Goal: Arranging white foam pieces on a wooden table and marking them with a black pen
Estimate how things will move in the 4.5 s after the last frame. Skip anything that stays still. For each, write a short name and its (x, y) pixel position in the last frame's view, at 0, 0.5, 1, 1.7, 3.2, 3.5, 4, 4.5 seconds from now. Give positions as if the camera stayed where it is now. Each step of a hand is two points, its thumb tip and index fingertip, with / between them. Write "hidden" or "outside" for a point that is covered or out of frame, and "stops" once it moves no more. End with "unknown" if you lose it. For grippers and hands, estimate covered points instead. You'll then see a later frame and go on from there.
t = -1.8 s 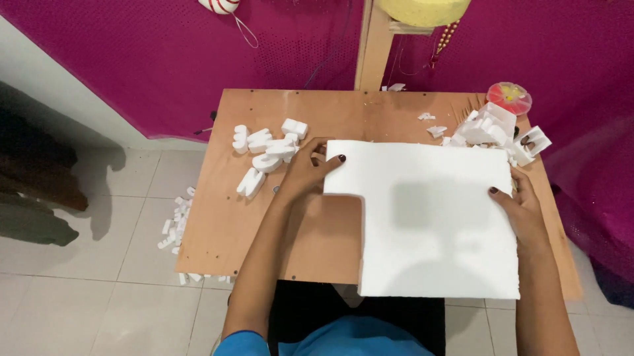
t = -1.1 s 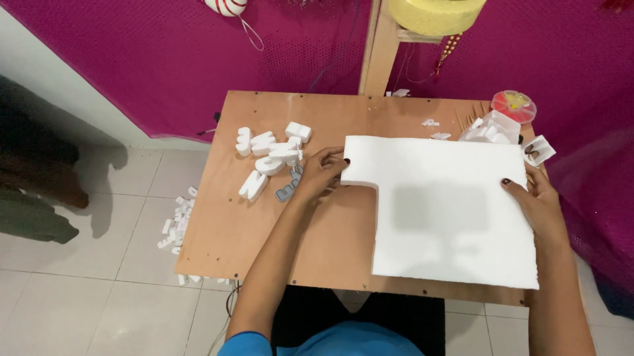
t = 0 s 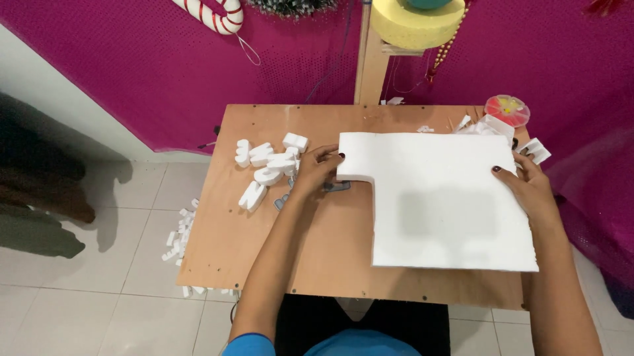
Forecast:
large white foam sheet: (449, 200) (446, 196) (445, 194) (444, 189) (446, 183) (446, 181) stops
small white foam block: (356, 156) (355, 152) (353, 150) (355, 147) (355, 141) stops
left hand: (342, 157)/(340, 146) (341, 154)/(341, 143) (339, 152)/(339, 142) (341, 149)/(340, 138) (341, 141)/(342, 132) (342, 139)/(342, 132) stops
right hand: (495, 171)/(505, 153) (493, 167)/(504, 148) (491, 165)/(504, 145) (490, 161)/(507, 141) (491, 154)/(502, 136) (491, 153)/(500, 134) stops

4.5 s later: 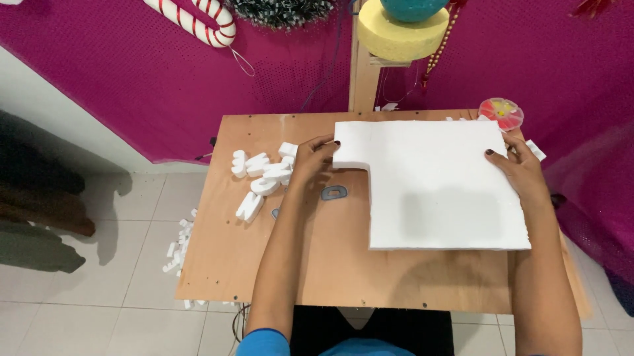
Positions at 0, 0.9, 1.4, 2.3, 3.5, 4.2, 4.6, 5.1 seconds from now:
large white foam sheet: (443, 183) (442, 179) (441, 177) (442, 173) (442, 170) stops
right hand: (487, 154)/(495, 134) (485, 150)/(496, 132) (485, 148)/(498, 130) (484, 143)/(494, 125) (484, 140)/(495, 122) stops

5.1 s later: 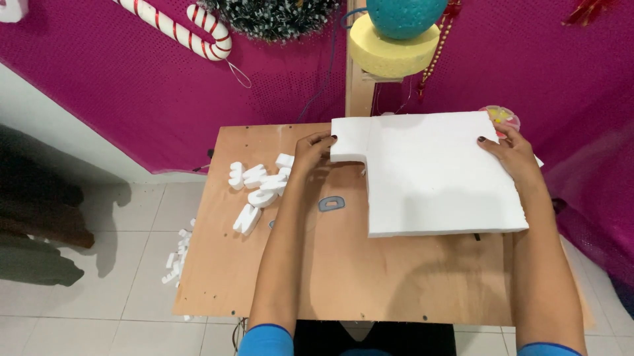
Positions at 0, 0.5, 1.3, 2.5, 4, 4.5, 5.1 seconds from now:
large white foam sheet: (440, 172) (440, 172) (440, 170) (440, 169) hidden (579, 267) hidden
small white foam block: (349, 138) (349, 138) (348, 137) (349, 136) (343, 199) (357, 223) (378, 243)
left hand: (334, 140)/(334, 133) (334, 139)/(335, 133) (334, 138)/(335, 131) (335, 136)/(335, 131) (330, 193)/(334, 178) (346, 214)/(351, 203) (367, 233)/(369, 212)

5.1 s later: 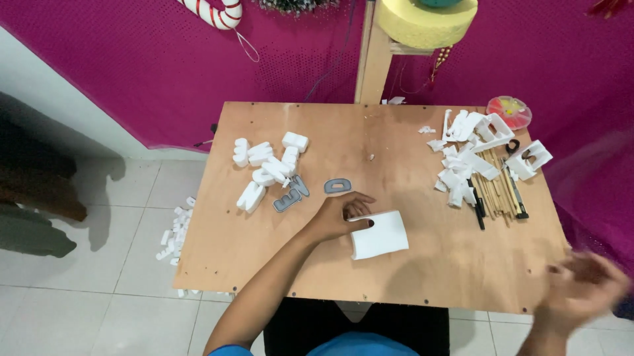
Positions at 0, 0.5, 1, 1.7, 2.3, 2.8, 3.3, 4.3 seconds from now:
small white foam block: (379, 234) (378, 213) (386, 202) stops
grey letter D stencil: (338, 186) (343, 187) (341, 191) (323, 198) (321, 201) (322, 206) (327, 204) (329, 213)
black pen: (477, 207) (477, 207) (477, 207) (477, 207) (484, 212) (485, 216) (525, 206) (490, 198)
left hand: (370, 223)/(373, 202) (345, 192)/(344, 180) (343, 197)/(329, 189) (327, 200)/(319, 185) (322, 201)/(311, 200) (317, 210)/(312, 208) (320, 203)/(324, 200) (322, 207)/(335, 201)
right hand: (554, 269)/(575, 260) (384, 238)/(379, 193) (391, 227)/(389, 185) (394, 213)/(404, 172) (491, 221)/(500, 229) (493, 246)/(505, 253) (562, 206)/(569, 208) (490, 205)/(482, 203)

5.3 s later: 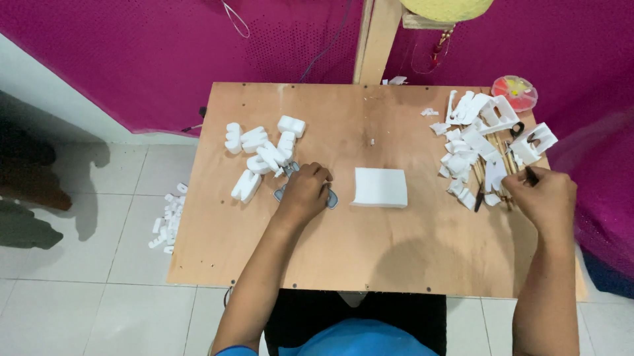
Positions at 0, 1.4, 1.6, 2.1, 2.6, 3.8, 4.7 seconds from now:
small white foam block: (380, 187) (384, 188) (385, 190) (385, 199) stops
black pen: (528, 173) (435, 152) (418, 156) (411, 157) (419, 159) (403, 183) (398, 187)
left hand: (322, 187)/(328, 181) (377, 208)/(367, 178) (373, 208)/(368, 181) (370, 212)/(370, 182) (368, 208)/(368, 197) stops
right hand: (515, 181)/(524, 192) (460, 145)/(434, 149) (428, 155)/(417, 152) (414, 164)/(408, 155) (415, 165)/(416, 156) (397, 175)/(387, 182) (391, 179)/(384, 187)

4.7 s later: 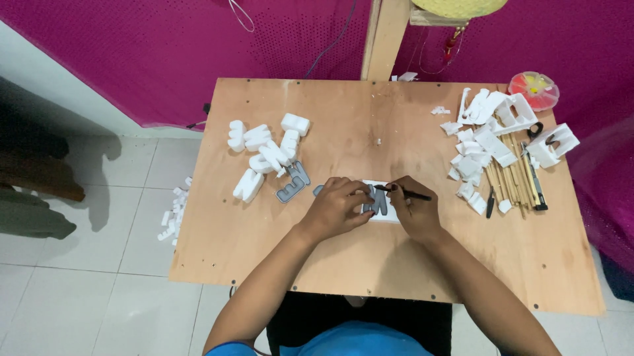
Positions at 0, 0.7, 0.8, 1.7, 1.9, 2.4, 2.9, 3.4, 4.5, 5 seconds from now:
black pen: (403, 192) (409, 190) (412, 183) (397, 170) (396, 169) (402, 165) (397, 167) (398, 168) stops
right hand: (396, 183)/(389, 191) (401, 181)/(393, 186) (406, 176)/(395, 173) (384, 178)/(384, 181) (385, 177)/(384, 180) (391, 171)/(389, 173) (386, 173)/(385, 176) stops

